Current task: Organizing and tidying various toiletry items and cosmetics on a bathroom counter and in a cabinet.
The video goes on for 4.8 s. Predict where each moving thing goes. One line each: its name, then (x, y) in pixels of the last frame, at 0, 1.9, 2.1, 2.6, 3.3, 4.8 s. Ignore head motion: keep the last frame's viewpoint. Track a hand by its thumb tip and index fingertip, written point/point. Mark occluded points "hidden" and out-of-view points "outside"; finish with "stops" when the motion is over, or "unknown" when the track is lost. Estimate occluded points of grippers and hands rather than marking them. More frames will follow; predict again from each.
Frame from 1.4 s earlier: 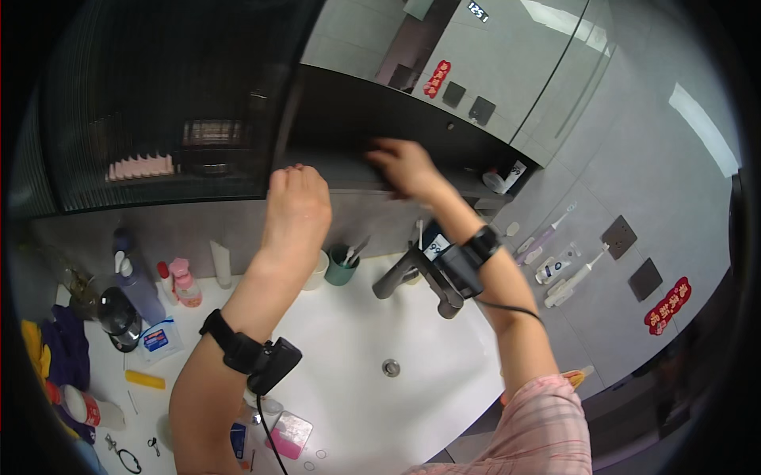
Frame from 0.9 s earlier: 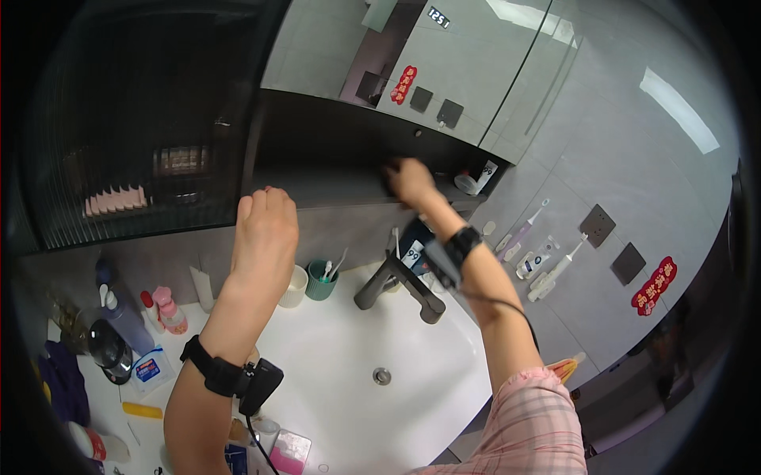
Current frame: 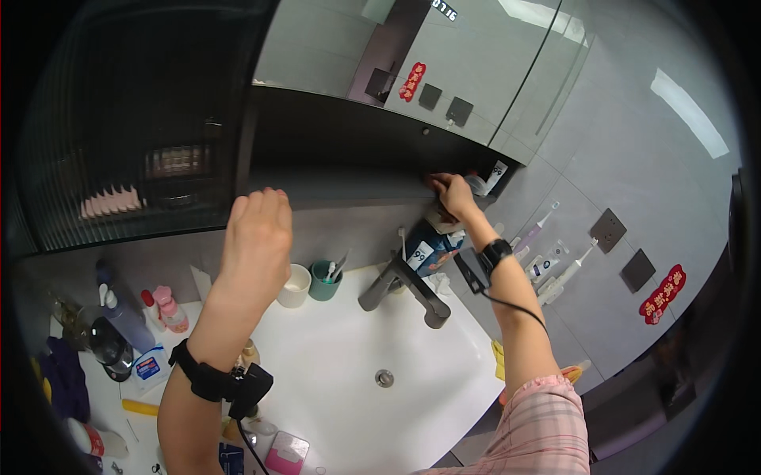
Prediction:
brown cleaning cloth: (441, 199) (442, 202) (454, 189) (432, 195) (409, 168) (305, 194)
left hand: (277, 231)/(285, 195) (266, 240)/(274, 198) (272, 239)/(283, 198) (269, 242)/(280, 205) stops
right hand: (431, 184)/(428, 177) (437, 187)/(432, 181) (448, 186)/(445, 181) (431, 184)/(427, 175) (416, 123)/(414, 126) (338, 199)/(317, 189)

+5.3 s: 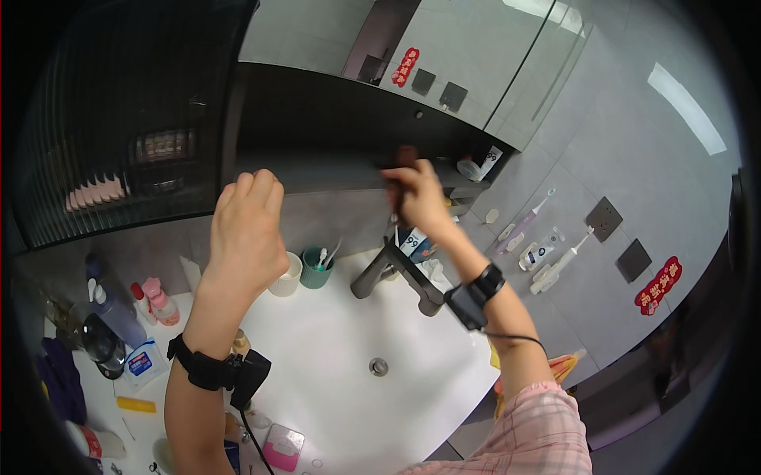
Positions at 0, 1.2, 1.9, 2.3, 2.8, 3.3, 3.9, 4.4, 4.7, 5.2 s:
brown cleaning cloth: (402, 176) (368, 175) (345, 181) (403, 177) (254, 164) (420, 160) (433, 167) (334, 155) (425, 160) (440, 171)
left hand: (264, 232)/(279, 183) (265, 230)/(278, 199) (261, 225)/(278, 186) (249, 234)/(266, 184) (221, 228)/(227, 169) (237, 238)/(252, 190) (246, 233)/(262, 177) (247, 235)/(253, 184) (255, 237)/(273, 178) (246, 237)/(262, 184)
right hand: (398, 189)/(391, 175) (362, 201)/(359, 174) (338, 187)/(334, 170) (392, 158)/(392, 154) (250, 165)/(248, 130) (411, 153)/(404, 140) (420, 157)/(416, 146) (337, 153)/(326, 142) (418, 153)/(415, 140) (427, 158)/(422, 147)

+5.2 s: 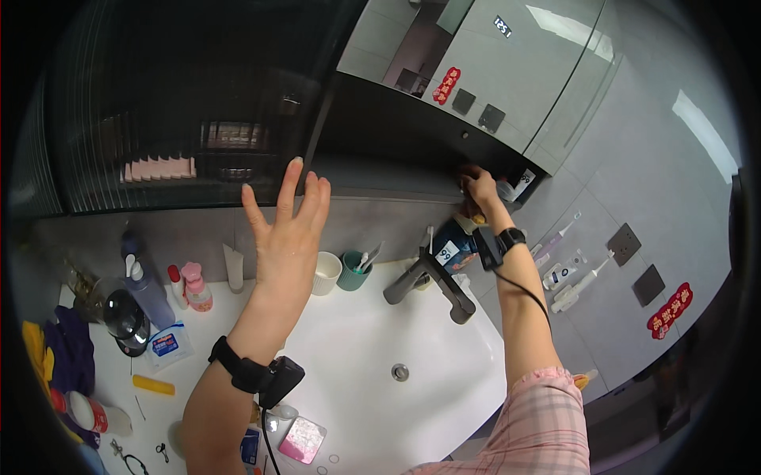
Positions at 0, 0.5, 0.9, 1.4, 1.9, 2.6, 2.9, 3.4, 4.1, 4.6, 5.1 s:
brown cleaning cloth: (467, 188) (456, 193) (399, 190) (363, 177) (468, 187) (456, 186) (402, 196) (383, 194) (413, 403) (416, 430) (427, 439)
left hand: (292, 234)/(314, 185) (289, 234)/(314, 183) (282, 232)/(308, 183) (283, 231)/(309, 183) (294, 229)/(320, 185) (293, 229)/(324, 179) (286, 224)/(313, 179) (224, 400)/(204, 345) unknown
right hand: (456, 175)/(452, 164) (458, 184)/(452, 172) (414, 189)/(406, 175) (358, 171)/(348, 156) (463, 176)/(460, 163) (449, 174)/(441, 160) (401, 166)/(393, 152) (373, 151)/(365, 135) (414, 385)/(386, 375) (416, 419)/(394, 414) (433, 425)/(413, 417)

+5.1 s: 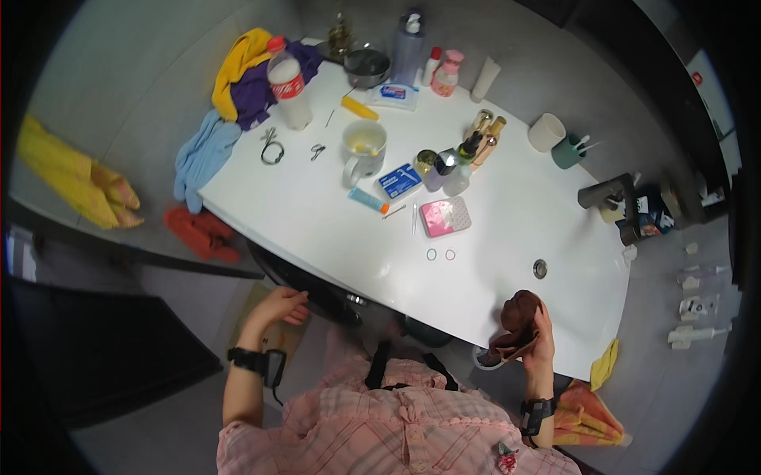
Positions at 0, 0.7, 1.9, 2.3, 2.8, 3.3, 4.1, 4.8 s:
brown cleaning cloth: (516, 325) (364, 272) stops
slim rose-gold bottle: (484, 151) (484, 151) (498, 159) (620, 45) (594, 19) (592, 13) stops
green bottle with black cap: (468, 147) (468, 147) (468, 147) (468, 147) (468, 147) (468, 147) (622, 44) (602, 33)
left hand: (305, 293)/(304, 300) (314, 130)/(330, 135) (270, 177)/(280, 178) (274, 184)/(283, 187) (284, 187)/(292, 189) (311, 178)/(315, 195) (317, 177)/(314, 196) (320, 178)/(313, 199)
right hand: (537, 310)/(529, 293) (420, 229)/(420, 225) (492, 165)/(499, 156) (600, 40)/(611, 48) (574, 27)/(592, 35) (472, 181)/(483, 158) (615, 50)/(627, 53) (599, 31)/(605, 38)

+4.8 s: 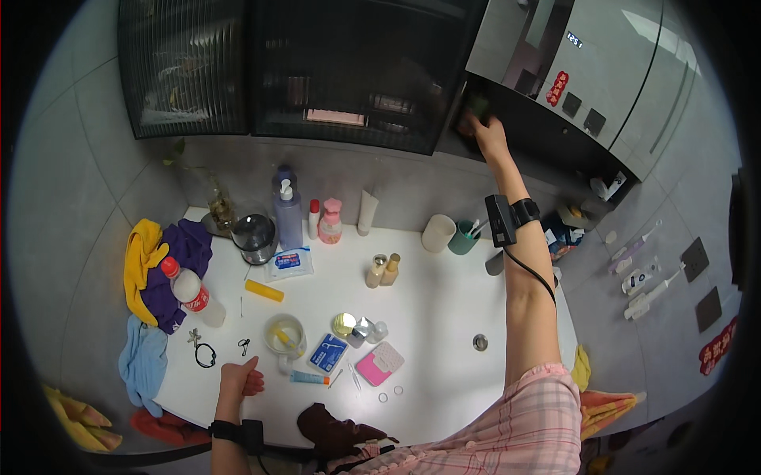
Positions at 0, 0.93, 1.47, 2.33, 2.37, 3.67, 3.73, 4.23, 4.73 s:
green bottle with black cap: (473, 116) (532, 143) stops
beige foundation bottle with gold cap: (390, 270) (390, 270) (394, 263) (414, 261) (416, 261) (470, 111) stops
beige bottle with shiny metallic cap: (376, 271) (376, 271) (381, 263) (404, 267) (406, 266) (500, 120) (501, 121) (489, 120) (489, 120)
right hand: (469, 113)/(475, 113) (426, 270)/(434, 241) (365, 277)/(395, 257) (389, 274)/(404, 259) (393, 273)/(408, 256) (470, 135)/(489, 131) (470, 138)/(494, 134) (466, 140)/(493, 138) (367, 354)/(376, 307)

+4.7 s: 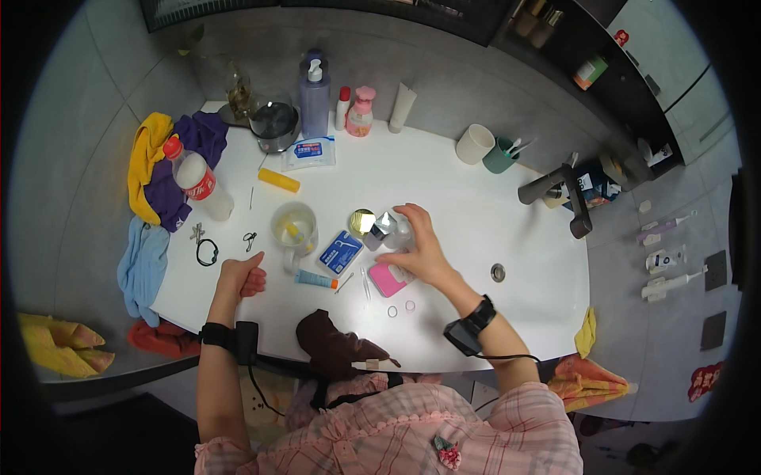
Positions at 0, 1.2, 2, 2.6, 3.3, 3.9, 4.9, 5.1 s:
lavender bottle with silver cap: (378, 232) (526, 23) (521, 19) stops
small frosted clear bottle: (398, 234) (538, 40) (535, 28) stops
blue dental floss box: (341, 253) (341, 253) (341, 253) (343, 254) (597, 95) hidden (604, 103) (604, 103)
left hand: (262, 254)/(260, 277) (355, 249)/(356, 277) (341, 263)/(344, 280) (343, 286)/(321, 251) (322, 300)/(311, 277) (325, 295)/(315, 276) (337, 297)/(325, 271) (335, 302)/(325, 276)
right hand: (381, 257)/(399, 206) (522, 19)/(539, 21) (535, 31)/(570, 34) (365, 259)/(344, 234) (590, 107)/(604, 96) (592, 88)/(605, 81) (371, 238)/(369, 197) (362, 235)/(363, 205)

